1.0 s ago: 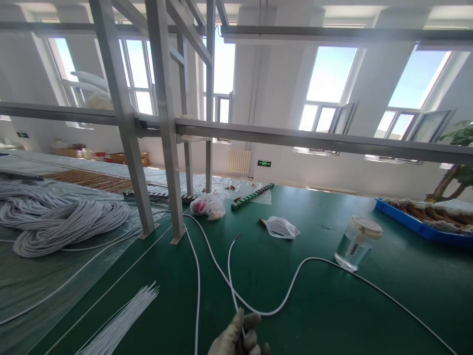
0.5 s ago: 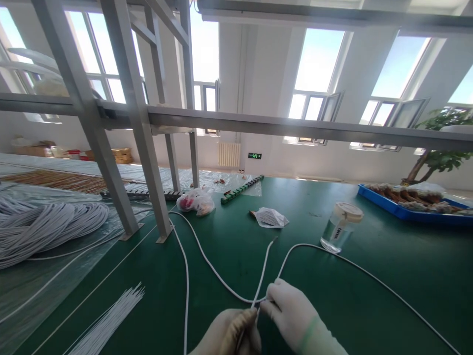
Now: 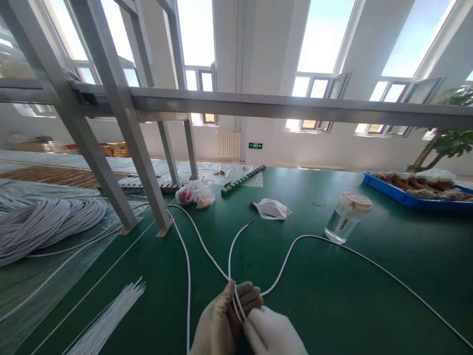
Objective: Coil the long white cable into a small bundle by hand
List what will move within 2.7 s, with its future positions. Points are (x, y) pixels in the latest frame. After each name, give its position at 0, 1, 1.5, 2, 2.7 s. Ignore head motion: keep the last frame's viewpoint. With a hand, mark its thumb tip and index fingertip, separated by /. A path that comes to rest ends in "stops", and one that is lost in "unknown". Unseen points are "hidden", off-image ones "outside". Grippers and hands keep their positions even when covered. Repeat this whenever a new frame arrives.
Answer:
long white cable: (239, 307) (227, 305) (250, 315) (238, 328) (229, 304)
left hand: (235, 282)/(245, 285) (210, 283)/(226, 288) (249, 317)/(245, 315) (237, 296)/(243, 322) (215, 277)/(227, 290)

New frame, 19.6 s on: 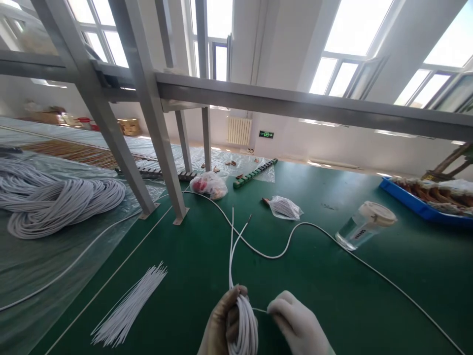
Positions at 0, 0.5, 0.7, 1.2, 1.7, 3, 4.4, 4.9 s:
long white cable: (245, 321) (248, 326) (250, 327) (254, 330) (252, 321) (257, 333) (257, 334) (252, 326)
white twist tie: (259, 310) (260, 313) (261, 317) (242, 330) (248, 329) hidden hidden (253, 301)
right hand: (278, 315)/(268, 318) (276, 316)/(266, 317) (271, 321)/(263, 321) (265, 311)/(257, 313) (242, 334)/(253, 285) (266, 309)/(257, 303) (263, 311)/(261, 321) (265, 298)/(259, 307)

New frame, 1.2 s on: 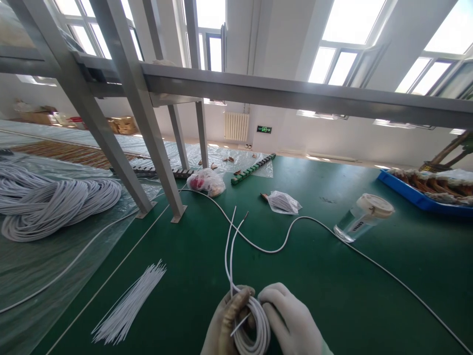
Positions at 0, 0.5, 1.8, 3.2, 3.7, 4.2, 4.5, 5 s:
white twist tie: (241, 324) (247, 322) hidden hidden (250, 296) (246, 293) (249, 297) (255, 302)
left hand: (243, 288)/(248, 294) (244, 284)/(246, 289) (262, 306)/(259, 296) (256, 304)/(257, 304) (245, 293)/(246, 298) (243, 292)/(241, 294) (246, 300)/(249, 297) (246, 294)/(249, 300)
right hand: (263, 305)/(255, 307) (241, 328)/(252, 280) (264, 303)/(255, 298) (261, 305)/(260, 315) (263, 293)/(257, 302) (252, 319)/(249, 323) (254, 302)/(248, 303) (258, 299)/(253, 304)

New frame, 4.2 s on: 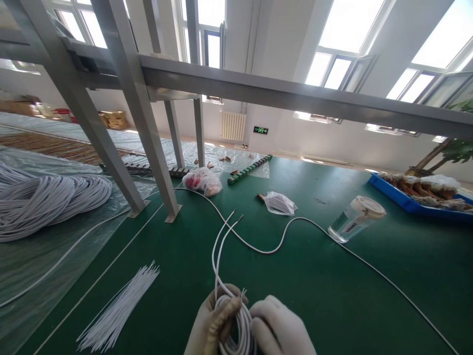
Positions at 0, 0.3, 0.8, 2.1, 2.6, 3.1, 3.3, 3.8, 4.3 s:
long white cable: (242, 323) (248, 330) (250, 330) hidden hidden hidden (250, 333) (250, 328) (248, 328)
white twist tie: (243, 295) (246, 298) (252, 304) (251, 319) (251, 321) (252, 319) (253, 318) (256, 314) (258, 311)
left hand: (240, 294)/(238, 296) (243, 302)/(246, 299) (243, 296)/(246, 302) unknown
right hand: (248, 321)/(246, 325) (251, 304)/(245, 305) (256, 300)/(250, 306) (255, 333)/(253, 330) (253, 335)/(255, 329) (257, 319)/(257, 326) (260, 316)/(261, 322) (253, 309)/(265, 325) (270, 297)/(264, 296)

